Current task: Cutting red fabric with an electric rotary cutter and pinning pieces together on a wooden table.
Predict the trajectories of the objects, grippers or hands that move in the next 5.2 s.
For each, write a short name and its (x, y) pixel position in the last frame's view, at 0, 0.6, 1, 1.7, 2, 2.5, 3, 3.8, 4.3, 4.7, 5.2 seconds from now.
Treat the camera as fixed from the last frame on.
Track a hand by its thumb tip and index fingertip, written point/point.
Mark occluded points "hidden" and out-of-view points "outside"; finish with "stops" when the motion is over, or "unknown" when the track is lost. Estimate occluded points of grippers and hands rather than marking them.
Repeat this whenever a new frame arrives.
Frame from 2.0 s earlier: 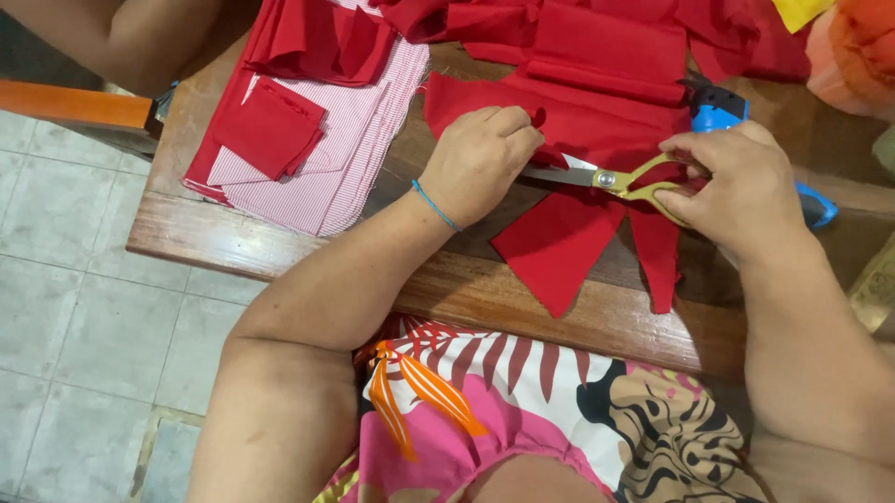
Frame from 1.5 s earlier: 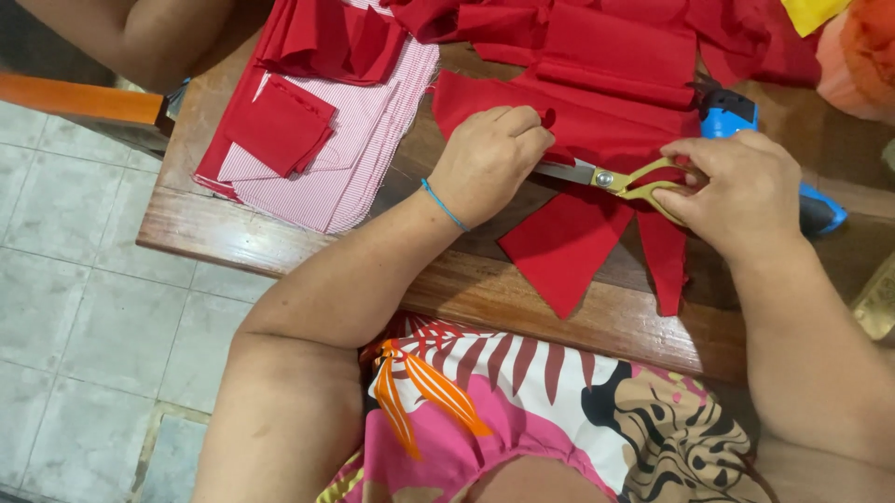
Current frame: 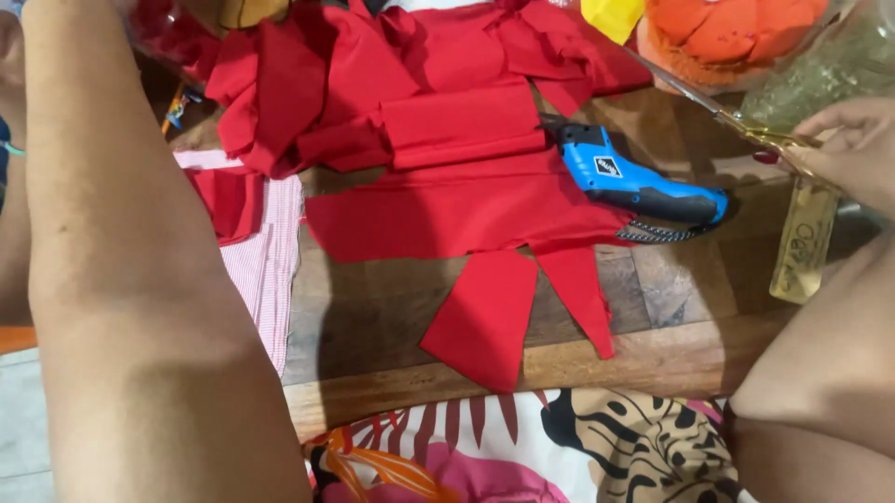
gold-handled scissors: (741, 124) (694, 149) (691, 147) (772, 159) (772, 159) (686, 142) (705, 140) (703, 139) (775, 224) (749, 314) (662, 289)
blue electric rotary cutter: (636, 182) (636, 182) (636, 182) (645, 152) (638, 160) (646, 178) stops
small red trapezoid fabric piece: (485, 319) (485, 319) (485, 319) (488, 320) (411, 315) (403, 319) stops
narrow pointed red fabric scrap: (579, 293) (579, 293) (579, 293) (579, 293) (579, 293) (579, 293) (595, 318) (567, 302) (549, 320) (545, 326) (540, 325)
right hand: (780, 146)/(792, 142) (754, 159)/(758, 133) (678, 159)/(684, 131) (639, 182)/(662, 141) (628, 198)/(657, 152) (728, 161)/(715, 146) (764, 178)/(748, 159) (762, 153)/(804, 148) (879, 240)/(834, 234) (850, 384)/(769, 324) (716, 318)/(685, 314)

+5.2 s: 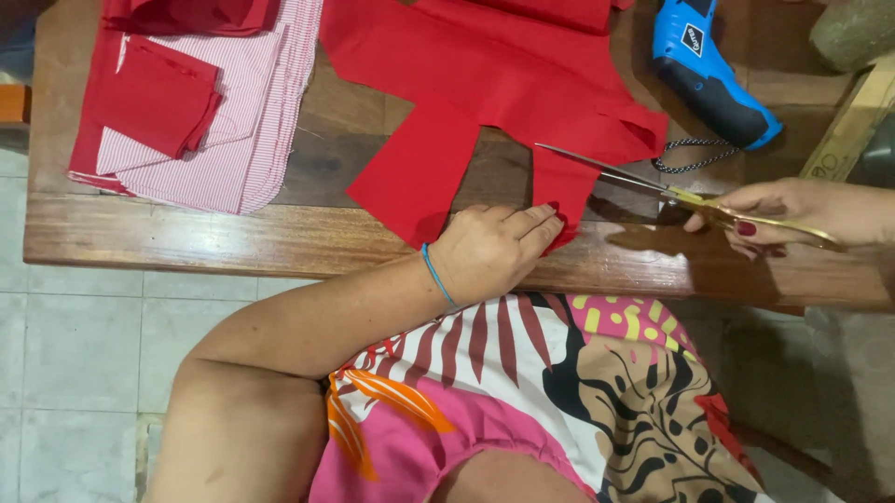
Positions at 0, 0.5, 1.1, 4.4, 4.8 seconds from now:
gold-handled scissors: (682, 197) (670, 194) (647, 197) hidden (822, 186)
left hand: (538, 242)/(558, 221) (538, 241)/(555, 223) (542, 252)/(557, 233) outside outside
right hand: (724, 234)/(690, 232) (721, 230)/(698, 223) (700, 236)/(671, 226) unknown

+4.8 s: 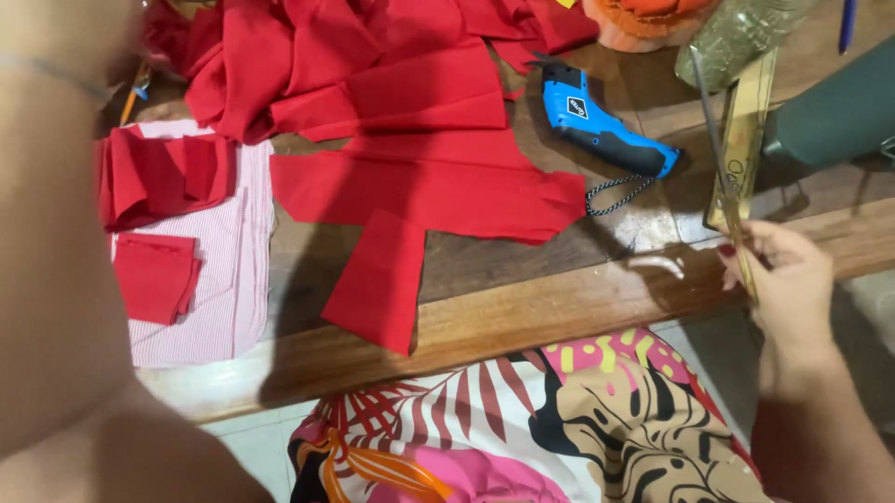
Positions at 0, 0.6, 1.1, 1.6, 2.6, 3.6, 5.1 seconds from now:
gold-handled scissors: (730, 210) (665, 108) (672, 111) (681, 113) stops
blue electric rotary cutter: (601, 129) (601, 129) (611, 119) (634, 117) stops
small red trapezoid fabric piece: (379, 282) (392, 296) (420, 329) (418, 327) (359, 363) (322, 246) (446, 335)
large red fabric panel: (427, 170) (427, 170) (427, 170) (432, 171) (472, 218) (461, 189) (450, 175)
left hand: (351, 157)/(364, 111) (408, 302)/(400, 244) (428, 327)/(407, 273) (410, 305)/(389, 296) (330, 344)/(346, 328) (307, 219)/(301, 207) (465, 325)/(455, 307)
right hand: (718, 251)/(727, 226) (724, 112)/(721, 121) (630, 161)/(639, 109) (529, 270)/(512, 229) (605, 305)/(589, 303) (570, 164)/(560, 158) (450, 225)/(446, 220)

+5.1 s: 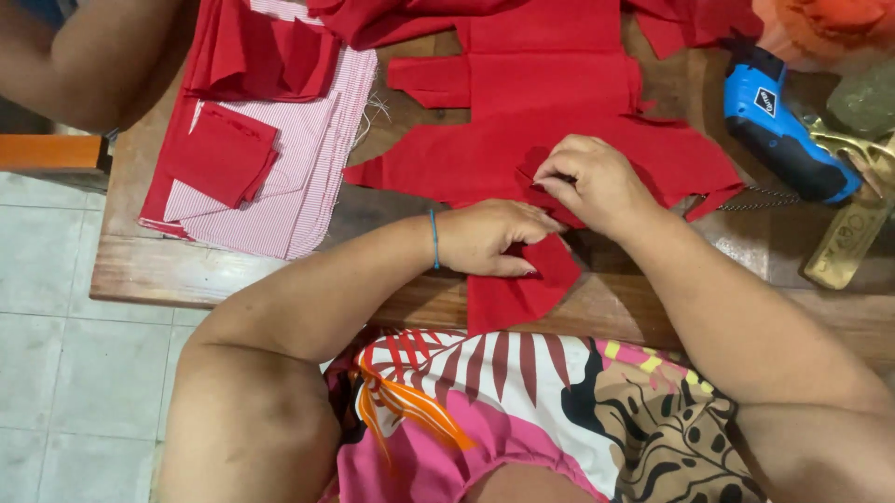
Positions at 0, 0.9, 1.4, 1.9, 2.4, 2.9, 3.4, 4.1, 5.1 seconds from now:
small red trapezoid fabric piece: (517, 286) (511, 308) (515, 340) (505, 323) (510, 318) (510, 315) (516, 316) (508, 301) (475, 68)
large red fabric panel: (545, 133) (546, 148) (545, 192) (544, 188) (544, 169) (548, 163) (540, 163) (557, 154) (557, 154)
left hand: (545, 282)/(536, 261) (519, 301)/(539, 294) (503, 344)/(546, 336) (518, 297)/(550, 290) (515, 299)/(552, 287) (513, 298)/(554, 286) (520, 297)/(518, 284) (518, 283)/(523, 276) (468, 44)/(465, 12)
right hand: (539, 182)/(538, 175) (606, 159)/(629, 141) (604, 212)/(624, 203) (619, 130)/(627, 61) (608, 117)/(583, 41) (608, 47)/(594, 27) (624, 98)/(616, 38) (532, 118)/(520, 64) (522, 284)/(499, 212)

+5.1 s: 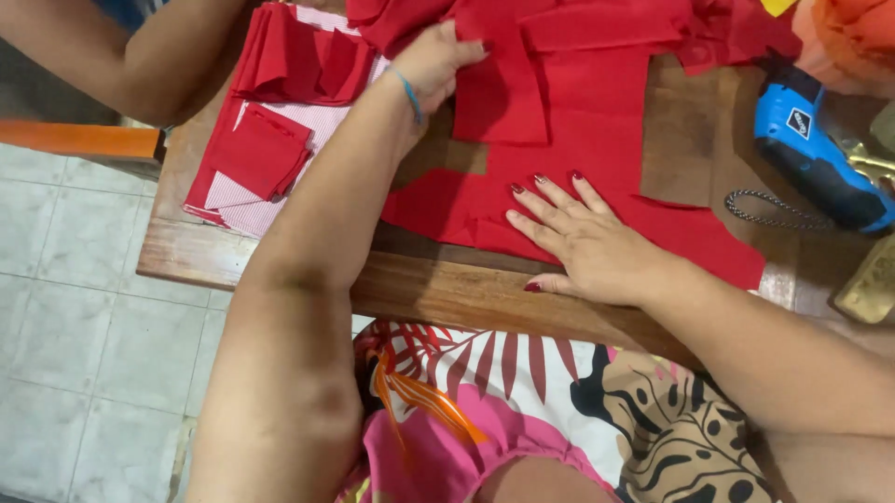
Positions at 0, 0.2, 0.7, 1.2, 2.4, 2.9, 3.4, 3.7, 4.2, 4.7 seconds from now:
small red trapezoid fabric piece: (501, 77) (509, 52) (445, 79) (424, 199) hidden (419, 129) (401, 91) stops
large red fabric panel: (580, 161) (580, 161) (565, 162) (565, 169) (575, 138) (572, 157) (572, 157) (574, 146) stops
left hand: (495, 54)/(494, 23) (500, 40)/outside (443, 89)/(450, 70) (451, 181)/(459, 181) unknown
right hand: (531, 290)/(513, 218) (541, 295)/(519, 225) (579, 207)/(593, 176) (585, 197)/(587, 188) (534, 238)/(517, 191) (525, 267)/(500, 204) (653, 155)/(667, 138) (673, 142)/(669, 141) (672, 135)/(667, 129) (669, 128)/(665, 132)

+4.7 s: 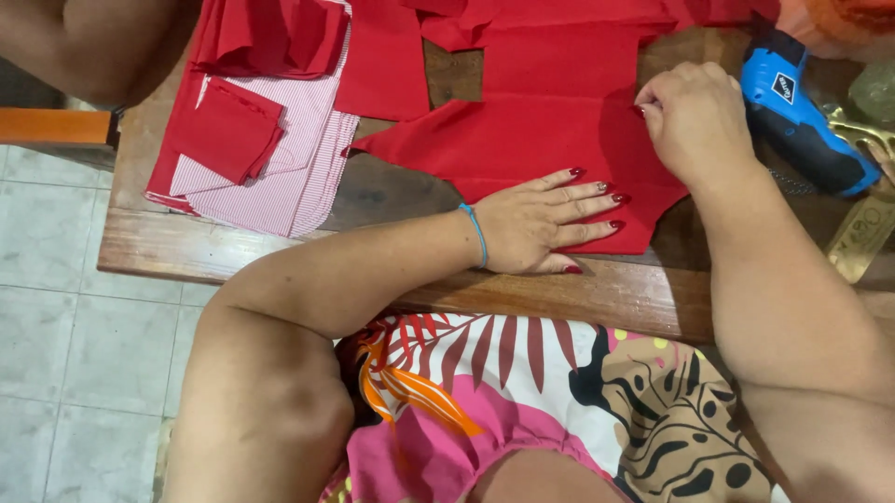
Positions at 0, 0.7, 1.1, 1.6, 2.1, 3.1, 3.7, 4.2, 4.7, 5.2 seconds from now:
small red trapezoid fabric piece: (383, 59) (385, 66) (392, 55) (374, 1) (524, 179) (534, 173) (539, 167) stops
left hand: (577, 270)/(614, 229) (396, 34)/(360, 18) (383, 16)/(342, 10) outside (521, 134)/(517, 62) (452, 136)/(463, 108) (433, 115)/(424, 98) (442, 115)/(437, 90) (444, 123)/(427, 88) (429, 130)/(408, 108)
right hand: (648, 101)/(644, 105) (532, 223)/(513, 158) (505, 253)/(480, 190) (505, 254)/(479, 191) (554, 173)/(556, 99) (553, 159)/(564, 96) (553, 144)/(569, 122) (554, 148)/(573, 130) (659, 118)/(666, 101) (663, 119)/(683, 107)

